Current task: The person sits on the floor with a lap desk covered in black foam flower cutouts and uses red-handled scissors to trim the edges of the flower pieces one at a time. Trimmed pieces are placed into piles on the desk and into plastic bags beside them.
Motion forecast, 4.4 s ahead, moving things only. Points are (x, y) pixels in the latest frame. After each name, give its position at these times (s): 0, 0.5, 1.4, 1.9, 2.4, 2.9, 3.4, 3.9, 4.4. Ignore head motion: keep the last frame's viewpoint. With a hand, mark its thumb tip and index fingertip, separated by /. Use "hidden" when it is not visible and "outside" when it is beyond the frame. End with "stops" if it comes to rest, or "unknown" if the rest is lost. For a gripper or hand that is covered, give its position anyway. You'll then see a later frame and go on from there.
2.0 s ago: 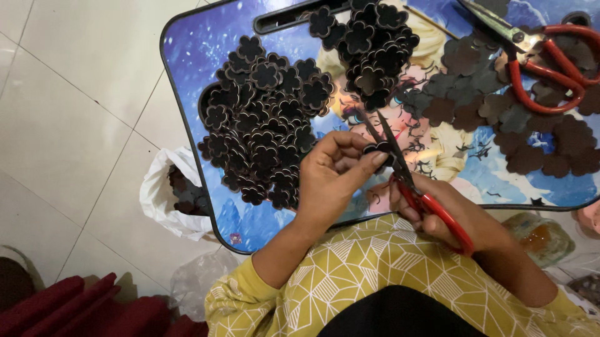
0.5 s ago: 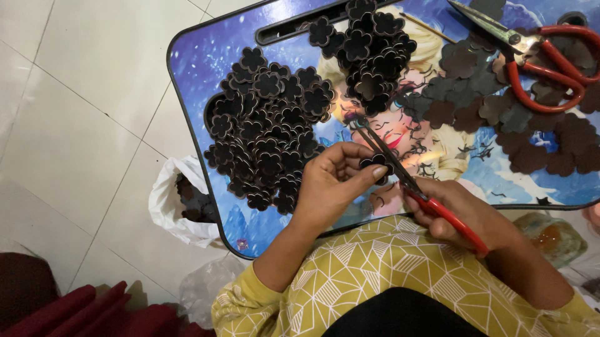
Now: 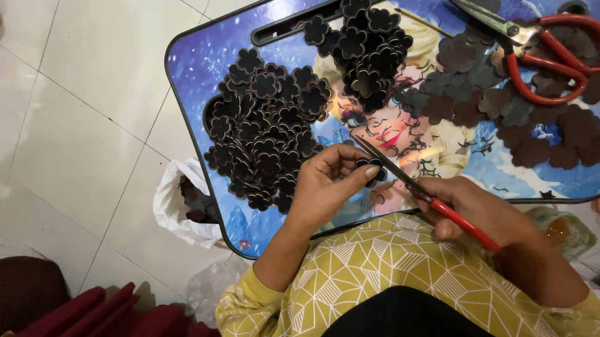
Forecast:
red-handled scissors with dark blades: (425, 196) (427, 183) (410, 191) (411, 191) (410, 192) (413, 193) (418, 193) stops
black foam flower cutout: (371, 171) (366, 157) (372, 156) (382, 166) (383, 169) (386, 170) (382, 170) (381, 172) (383, 175)
left hand: (370, 171)/(367, 160) (366, 158)/(361, 142) (371, 153)/(353, 141) (384, 163)/(369, 150) (384, 167)/(370, 151) (386, 169)/(371, 152) (382, 170)/(367, 143) (383, 170)/(372, 156) (386, 173)/(374, 158)
right hand: (438, 233)/(426, 215) (449, 215)/(410, 191) (426, 230)/(384, 198) (425, 228)/(388, 196) (425, 235)/(389, 187) (429, 230)/(394, 200) (435, 231)/(415, 213) (436, 231)/(408, 211) (435, 237)/(411, 213)

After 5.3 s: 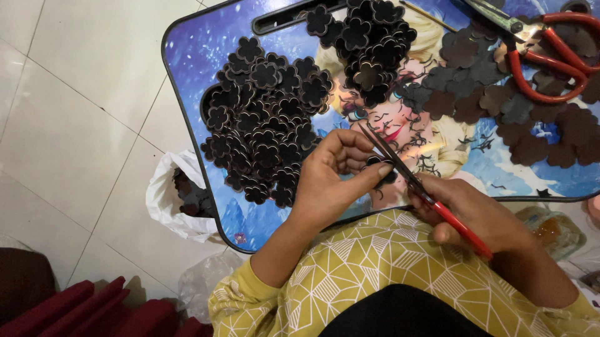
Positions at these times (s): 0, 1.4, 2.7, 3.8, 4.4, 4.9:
red-handled scissors with dark blades: (422, 194) (421, 191) (422, 191) (431, 174) (493, 148) (441, 156)
black foam flower cutout: (380, 170) (385, 157) (378, 156) (381, 162) (391, 177) (379, 152)
left hand: (384, 170)/(369, 149) (390, 167)/(372, 139) (382, 168)/(368, 137) (384, 169)/(370, 148) (399, 183)/(389, 157) (372, 155)/(360, 144)
right hand: (441, 232)/(413, 205) (439, 232)/(402, 199) (442, 234)/(418, 207) (448, 215)/(402, 189) (425, 175)/(441, 157) (453, 195)/(412, 173)

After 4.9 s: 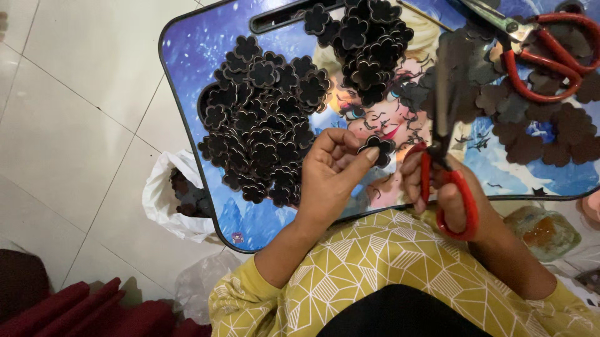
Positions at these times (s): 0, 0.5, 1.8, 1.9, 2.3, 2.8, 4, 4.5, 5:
red-handled scissors with dark blades: (438, 154) (409, 183) (410, 185) (410, 186) (408, 186) (409, 186) (410, 189) (412, 191) (415, 196)
black foam flower cutout: (377, 151) (377, 151) (384, 159) (383, 159) (379, 158) (381, 161) (368, 160) stops
left hand: (370, 153)/(358, 143) (373, 153)/(369, 138) (384, 163)/(377, 145) (383, 163)/(377, 145) (378, 161)/(375, 143) (383, 164)/(379, 147) (372, 163)/(359, 132) (377, 165)/(360, 133) (375, 168)/(359, 138)
right hand: (450, 193)/(410, 171) (414, 218)/(383, 179) (421, 218)/(387, 191) (420, 219)/(392, 194) (425, 221)/(389, 193) (422, 219)/(396, 196) (426, 226)/(397, 204) (422, 228)/(397, 200) (424, 232)/(408, 209)

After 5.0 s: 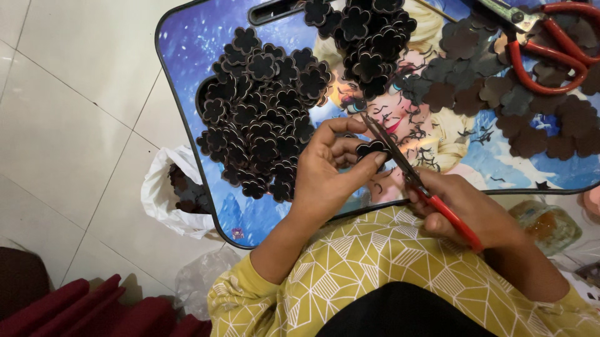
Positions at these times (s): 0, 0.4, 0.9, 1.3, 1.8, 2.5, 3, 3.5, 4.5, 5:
red-handled scissors with dark blades: (419, 187) (435, 172) (409, 179) (409, 183) (410, 185) (414, 183) (413, 183) (416, 184) stops
black foam flower cutout: (373, 154) (360, 140) (370, 147) (372, 149) (376, 155) (390, 160) stops
left hand: (379, 159)/(363, 129) (367, 139)/(361, 116) (367, 144)/(348, 127) (373, 146)/(356, 128) (378, 154)/(361, 133) (390, 159)/(382, 141) stops
right hand: (429, 224)/(412, 201) (448, 205)/(417, 187) (422, 215)/(387, 187) (416, 224)/(382, 178) (416, 223)/(388, 183) (425, 218)/(398, 193) (426, 221)/(396, 189) (431, 219)/(396, 191) (433, 220)/(402, 198) (432, 219)/(409, 201)

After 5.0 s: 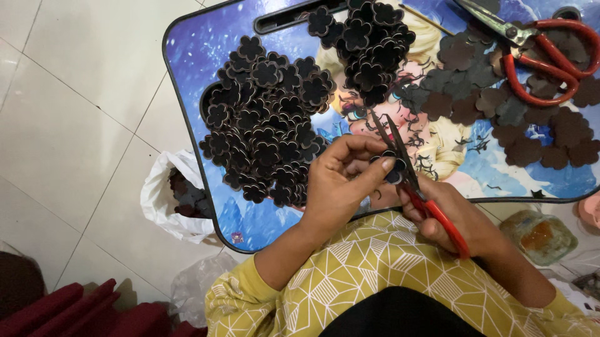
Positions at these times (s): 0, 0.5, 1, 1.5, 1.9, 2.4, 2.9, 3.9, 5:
red-handled scissors with dark blades: (416, 191) (415, 192) (416, 191) (416, 193) (418, 193) (420, 194) (417, 202) (423, 209) (423, 200)
black foam flower cutout: (388, 167) (390, 173) (387, 171) (382, 169) (367, 159) (376, 162) (383, 174) (383, 178) (380, 169)
left hand: (387, 165)/(380, 149) (392, 171)/(387, 156) (389, 171)/(380, 146) (383, 167)/(374, 145) (365, 152)/(363, 136) (379, 170)/(363, 126) (389, 183)/(369, 137) (389, 187)/(369, 135) (380, 171)/(370, 155)
right hand: (430, 223)/(407, 206) (429, 227)/(397, 196) (429, 228)/(409, 208) (431, 229)/(412, 212) (421, 225)/(414, 208) (428, 236)/(405, 202) (420, 246)/(402, 204) (432, 247)/(423, 224) (432, 231)/(405, 211)

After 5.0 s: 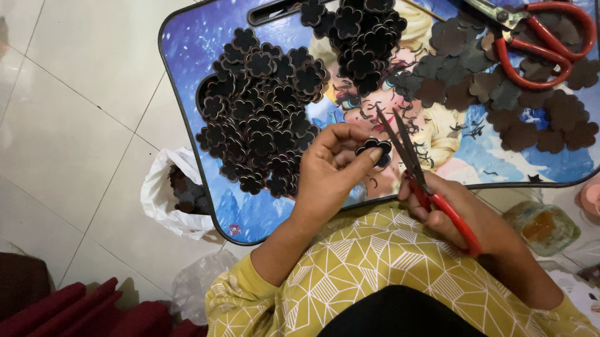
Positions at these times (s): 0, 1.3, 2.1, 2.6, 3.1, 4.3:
black foam flower cutout: (375, 153) (376, 164) (376, 169) (375, 163) (378, 161) (381, 156)
left hand: (374, 154)/(364, 138) (378, 167)/(372, 146) (380, 171)/(368, 152) (376, 165)/(363, 143) (376, 163)/(373, 145) (381, 159)/(368, 152)
right hand: (430, 216)/(403, 199) (426, 227)/(416, 212) (428, 235)/(422, 212) (436, 228)/(421, 212) (434, 218)/(404, 200) (424, 217)/(407, 205)

